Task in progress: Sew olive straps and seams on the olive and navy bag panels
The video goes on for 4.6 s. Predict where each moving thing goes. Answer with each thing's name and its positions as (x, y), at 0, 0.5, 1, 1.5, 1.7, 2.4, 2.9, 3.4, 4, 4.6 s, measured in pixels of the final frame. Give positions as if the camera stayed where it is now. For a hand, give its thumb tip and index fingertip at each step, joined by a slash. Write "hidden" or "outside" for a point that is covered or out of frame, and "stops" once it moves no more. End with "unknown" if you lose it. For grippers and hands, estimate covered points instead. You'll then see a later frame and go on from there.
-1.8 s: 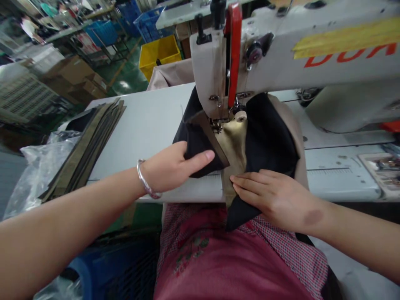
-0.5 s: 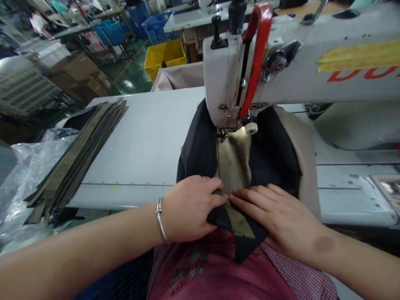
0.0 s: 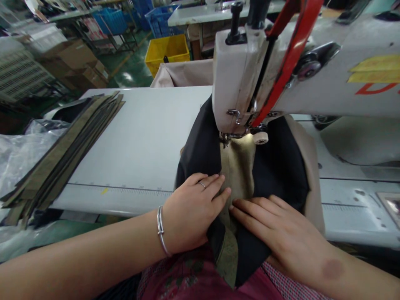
olive and navy bag panel with beige lining: (241, 179) (239, 165) (238, 156) (242, 167) (242, 170) (243, 169) (234, 167) (239, 170) (240, 164) (237, 158)
left hand: (219, 225)/(232, 191) (217, 216)/(230, 179) (216, 195)/(230, 165) (203, 198)/(233, 189) (221, 213)/(234, 202) (217, 205)/(228, 193) (218, 217)/(235, 198) (220, 218)/(236, 200) (215, 214)/(235, 195) (226, 209)/(236, 189)
right hand: (261, 235)/(231, 212) (262, 223)/(231, 196) (249, 209)/(231, 180) (254, 222)/(239, 212) (252, 226)/(239, 218) (251, 238)/(236, 223) (238, 172)/(234, 160) (262, 240)/(240, 224) (250, 234)/(238, 223) (246, 228)/(247, 232)

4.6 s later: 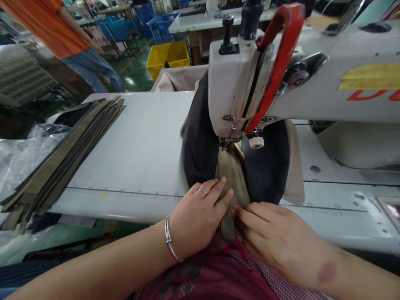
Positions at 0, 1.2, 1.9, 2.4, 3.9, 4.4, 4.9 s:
olive and navy bag panel with beige lining: (235, 163) (233, 150) (232, 149) (230, 149) (203, 115) (201, 106) (198, 81)
left hand: (224, 214)/(234, 194) (222, 170)/(231, 157) (224, 171)/(230, 163) (220, 177)/(226, 172) (217, 158)/(224, 157) (216, 154)/(223, 154) unknown
right hand: (244, 233)/(245, 238) (236, 187)/(238, 189) (233, 182)/(234, 184) (236, 184)/(234, 181) (233, 170)/(227, 158) (233, 168)/(228, 157) (235, 165)/(229, 157)

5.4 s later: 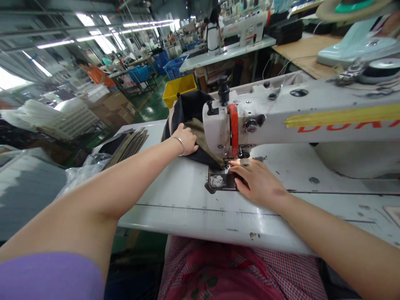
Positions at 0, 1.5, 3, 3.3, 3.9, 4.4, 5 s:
olive and navy bag panel with beige lining: (195, 129) (168, 162) hidden hidden (178, 220) (168, 211) (168, 211)
short olive strap: hidden hidden hidden hidden hidden (275, 245) (234, 257)
left hand: (197, 145)/(197, 139) (219, 204)/(216, 182) unknown
right hand: (238, 180)/(231, 172) (213, 216)/(210, 207) outside outside unknown

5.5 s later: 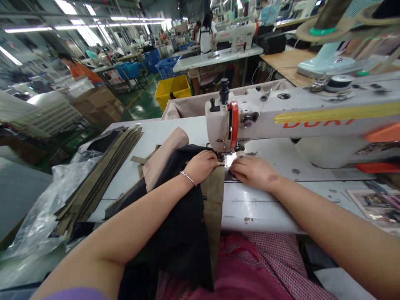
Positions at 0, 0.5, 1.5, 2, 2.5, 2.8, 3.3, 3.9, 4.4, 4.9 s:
olive and navy bag panel with beige lining: (178, 204) (180, 201) (181, 200) (180, 198) (181, 200) (183, 202) (182, 201) (181, 201) (179, 201) (177, 192)
short olive strap: (217, 165) (204, 165) (204, 162) (203, 162) (203, 162) (203, 161) (204, 159) (204, 158) (212, 160) (204, 157)
left hand: (218, 163)/(220, 165) (214, 165)/(221, 166) (216, 163)/(223, 164) (215, 163)/(223, 164) (216, 163)/(223, 166) (215, 163)/(222, 165) (215, 161)/(222, 163) (214, 159)/(221, 162) (213, 168)/(221, 164) (191, 229)/(199, 210)
right hand: (235, 172)/(232, 172) (234, 171)/(226, 166) (237, 167)/(231, 163) (237, 168)/(231, 164) (236, 170)/(227, 164) (235, 170)/(225, 164) (235, 170)/(227, 165) (235, 169)/(229, 166) stops

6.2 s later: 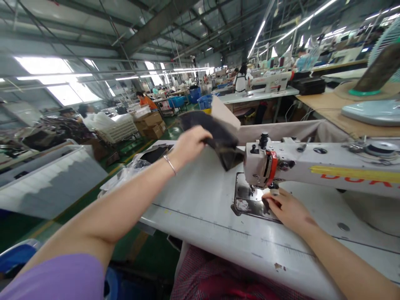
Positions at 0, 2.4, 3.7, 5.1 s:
olive and navy bag panel with beige lining: (216, 135) (228, 247) (257, 270) (277, 254)
left hand: (205, 140)/(211, 133) outside/(198, 293) (242, 238)/(246, 223) (287, 253)/(278, 253)

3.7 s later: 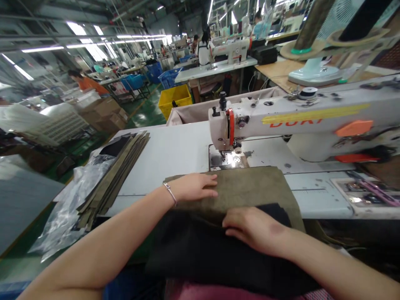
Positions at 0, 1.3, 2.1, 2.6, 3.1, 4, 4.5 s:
olive and navy bag panel with beige lining: (231, 217) (245, 200) (254, 202) (254, 203) (252, 199) (255, 203) (253, 194)
left hand: (218, 197)/(220, 185) (252, 196)/(246, 199) (257, 205)/(264, 185) (256, 194)/(263, 179) (264, 196)/(266, 177) (260, 191)/(265, 181) (222, 187)/(226, 171)
right hand: (228, 225)/(228, 227) (278, 240)/(252, 224) (274, 193)/(266, 187) (309, 247)/(309, 222) (285, 291)/(267, 267) (282, 184)/(270, 176) (245, 187)/(245, 171)

